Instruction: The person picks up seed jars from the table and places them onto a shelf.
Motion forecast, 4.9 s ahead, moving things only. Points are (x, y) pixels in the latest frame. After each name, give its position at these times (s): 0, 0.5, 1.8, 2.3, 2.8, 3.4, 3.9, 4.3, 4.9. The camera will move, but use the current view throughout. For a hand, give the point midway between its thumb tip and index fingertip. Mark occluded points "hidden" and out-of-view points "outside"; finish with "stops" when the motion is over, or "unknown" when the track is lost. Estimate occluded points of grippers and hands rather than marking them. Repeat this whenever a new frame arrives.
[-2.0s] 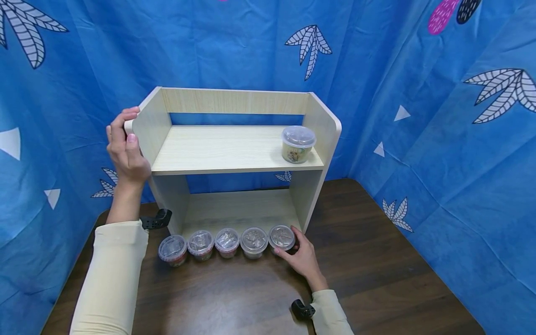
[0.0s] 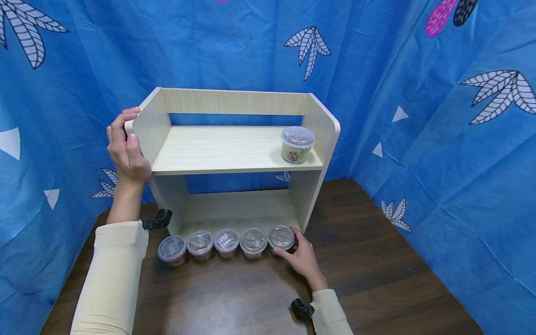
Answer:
clear lidded seed jar: (281, 240) (282, 238) (285, 235) (285, 234) (286, 233) (285, 230) (285, 227) (286, 224) (285, 220)
right hand: (282, 240) (283, 239) (285, 236) (285, 235) (287, 233) (287, 229) (287, 226) (288, 224) (288, 219)

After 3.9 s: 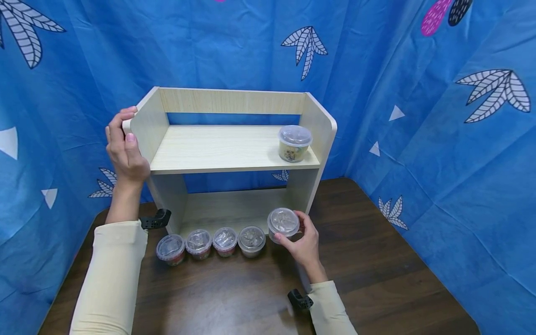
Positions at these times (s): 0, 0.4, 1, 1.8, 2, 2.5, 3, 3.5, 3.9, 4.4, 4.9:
clear lidded seed jar: (283, 225) (283, 222) (283, 218) (283, 214) (282, 213) (282, 211) (281, 206) (282, 203) (280, 200) (278, 194) (276, 188)
right hand: (285, 225) (286, 222) (286, 217) (285, 212) (284, 211) (284, 209) (283, 205) (284, 200) (283, 197) (280, 191) (279, 185)

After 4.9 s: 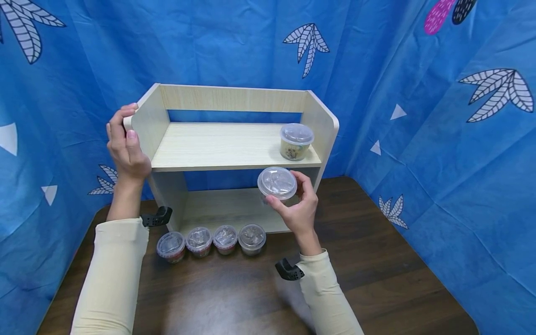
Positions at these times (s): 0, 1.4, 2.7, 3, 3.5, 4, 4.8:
clear lidded seed jar: (277, 187) (271, 173) (272, 164) (270, 162) (266, 157) (263, 156) (261, 153)
right hand: (280, 184) (275, 168) (275, 157) (273, 155) (268, 153) (265, 150) (263, 147)

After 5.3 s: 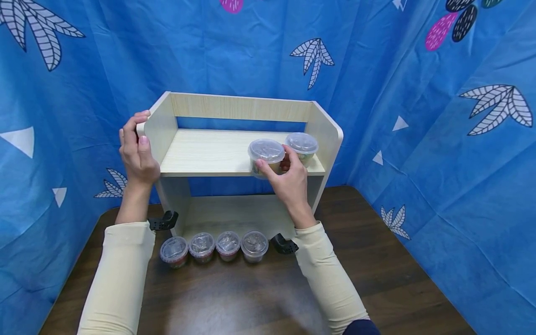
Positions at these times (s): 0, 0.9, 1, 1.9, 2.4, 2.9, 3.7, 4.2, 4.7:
clear lidded seed jar: (266, 157) (263, 154) (263, 153) (262, 150) stops
right hand: (269, 153) (265, 150) (264, 150) (262, 149) (261, 148) (260, 147) (260, 150) (270, 155) (270, 167)

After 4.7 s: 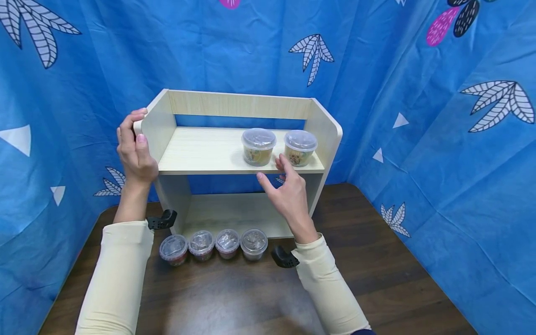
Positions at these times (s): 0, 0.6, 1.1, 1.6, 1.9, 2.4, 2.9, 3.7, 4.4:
right hand: (269, 164) (270, 175) (268, 185) (267, 193) (269, 198) (269, 204) (268, 209) (263, 216) (260, 224)

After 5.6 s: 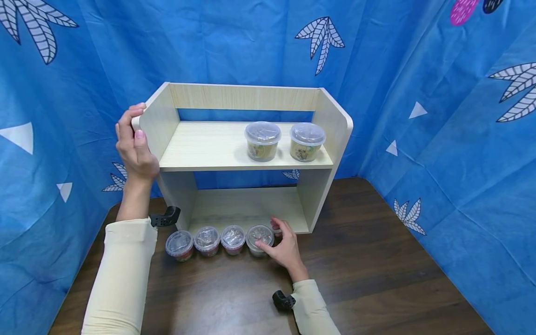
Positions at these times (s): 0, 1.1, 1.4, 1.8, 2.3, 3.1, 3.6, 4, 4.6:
clear lidded seed jar: (260, 241) (260, 241) (260, 240) (260, 241) (259, 241) (262, 238) (262, 234) (263, 230) (262, 225)

